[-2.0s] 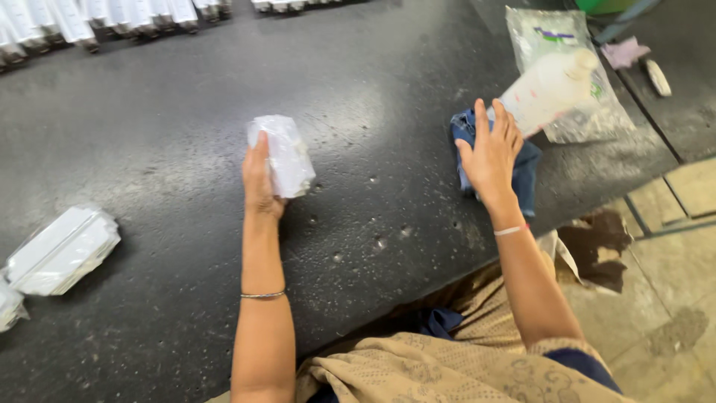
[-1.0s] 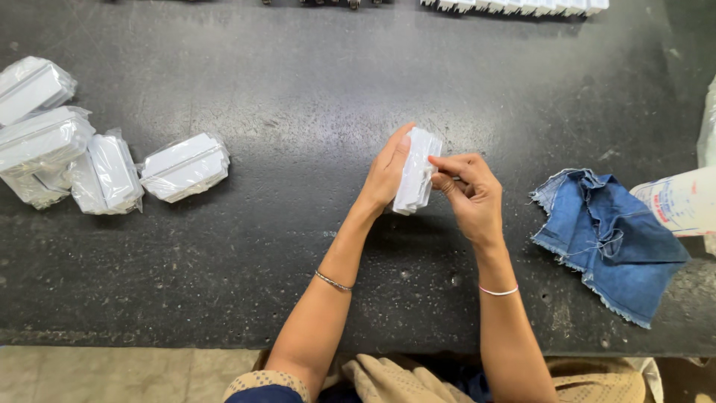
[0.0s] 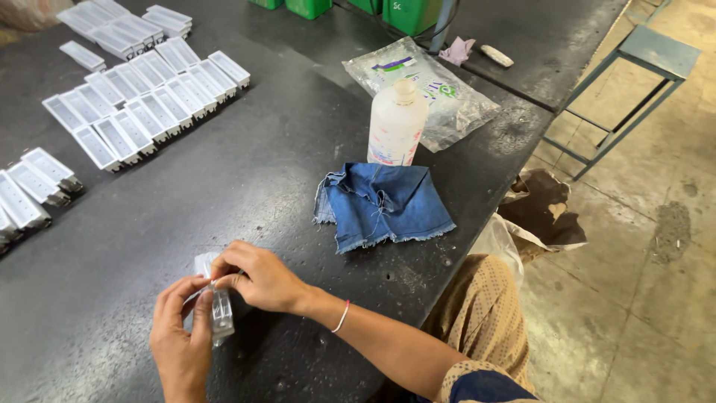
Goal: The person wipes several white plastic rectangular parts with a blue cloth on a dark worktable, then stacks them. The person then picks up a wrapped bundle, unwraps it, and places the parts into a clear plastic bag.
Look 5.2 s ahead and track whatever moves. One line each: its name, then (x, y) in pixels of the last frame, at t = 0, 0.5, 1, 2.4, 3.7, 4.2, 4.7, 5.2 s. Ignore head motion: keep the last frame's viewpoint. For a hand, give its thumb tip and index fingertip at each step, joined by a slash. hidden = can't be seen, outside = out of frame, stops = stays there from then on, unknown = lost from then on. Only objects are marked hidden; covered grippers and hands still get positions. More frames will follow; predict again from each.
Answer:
clear plastic bag of white parts: (215, 300) (213, 309) (213, 313) (234, 291) (230, 305) (244, 300) (241, 317) (239, 318)
left hand: (207, 294)/(201, 282) (208, 300)/(201, 292) (213, 301)/(206, 297) (228, 294)/(214, 277) (219, 296)/(217, 291) (231, 296)/(222, 288) (209, 310)/(206, 297) (207, 307)/(201, 300)
right hand: (219, 283)/(219, 274) (215, 291)/(212, 285) (221, 301)/(220, 295) (241, 271)/(230, 262) (232, 279)/(232, 273) (240, 273)/(234, 266) (220, 288)/(219, 283) (217, 295)/(218, 288)

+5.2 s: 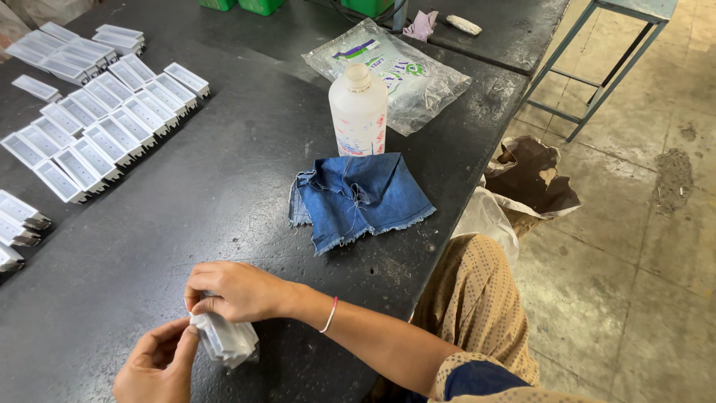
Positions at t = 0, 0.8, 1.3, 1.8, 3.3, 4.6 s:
clear plastic bag of white parts: (226, 334) (212, 334) (211, 334) (213, 334) (216, 337) (214, 329)
left hand: (193, 327)/(186, 321) (181, 319)/(176, 317) (181, 328)/(171, 321) (189, 327)/(175, 313) (187, 326)/(181, 319) (186, 309)/(183, 309)

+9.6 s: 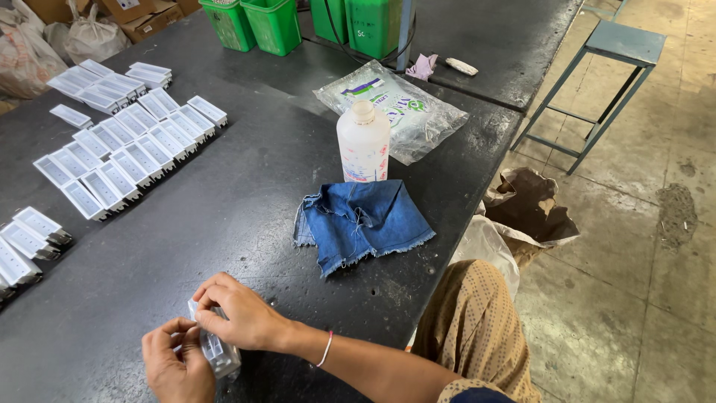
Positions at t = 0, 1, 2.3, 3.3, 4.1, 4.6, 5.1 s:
clear plastic bag of white parts: (216, 341) (221, 336) (187, 368) (190, 352) (200, 346) (187, 359) (193, 355)
left hand: (191, 330)/(190, 325) (202, 324)/(196, 323) (167, 353)/(160, 365) (158, 355)/(151, 348) (158, 358)/(156, 341) (167, 354)/(155, 344) (170, 353)/(163, 343)
right hand: (197, 317)/(204, 316) (205, 306)/(209, 309) (188, 353)/(193, 347) (182, 325)/(183, 322) (197, 304)/(198, 306) (168, 349)/(166, 336) (177, 336)/(186, 329)

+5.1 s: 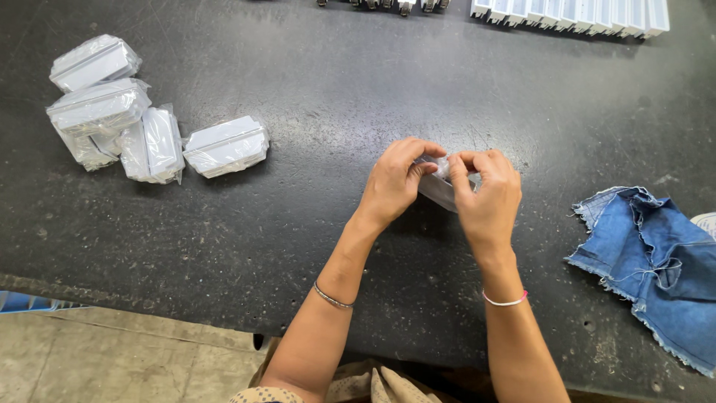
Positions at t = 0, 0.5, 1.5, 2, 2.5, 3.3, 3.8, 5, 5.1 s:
clear plastic bag of white parts: (439, 184) (439, 183) (450, 190) (452, 190) (450, 190) (461, 185) (463, 188) (437, 182) (436, 183)
left hand: (430, 164)/(438, 153) (430, 164)/(438, 153) (448, 167)/(442, 162) (449, 172)/(444, 168) (447, 174)/(446, 142) (445, 166)/(452, 146) (453, 170)/(448, 166) (441, 170)/(428, 157) (442, 175)/(428, 163)
right hand: (451, 160)/(455, 163) (447, 169)/(458, 165) (459, 160)/(458, 154) (465, 159)/(460, 158) (463, 160)/(461, 159) (492, 157)/(484, 155) (491, 150)/(485, 156) (462, 162)/(471, 161) (461, 164)/(470, 162)

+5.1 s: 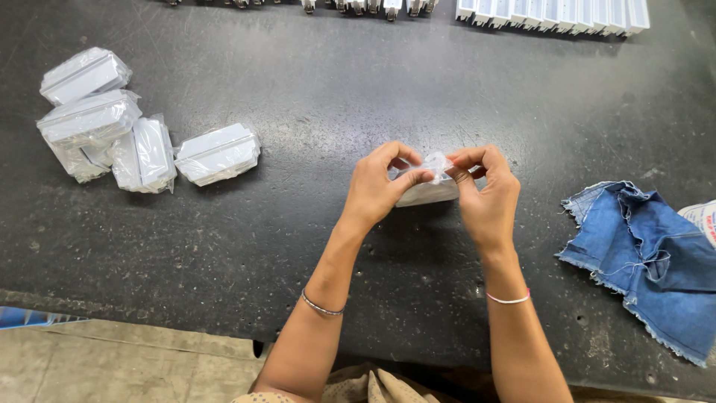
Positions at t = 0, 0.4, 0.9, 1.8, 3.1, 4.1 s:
clear plastic bag of white parts: (426, 184) (434, 181) (425, 164) (429, 167) (439, 157) (408, 140)
white rectangular plastic part: hidden hidden hidden hidden (442, 163) (510, 152)
white rectangular plastic part: hidden hidden hidden hidden (421, 173) (374, 154)
left hand: (432, 176)/(418, 164) (421, 163)/(413, 163) (390, 137)/(384, 143) (419, 146)/(416, 138) (418, 152)/(413, 139) (349, 120)/(364, 122)
right hand: (450, 164)/(458, 162) (456, 166)/(461, 162) (472, 159)/(484, 155) (499, 127)/(498, 126) (475, 125)/(484, 115) (511, 168)/(532, 161)

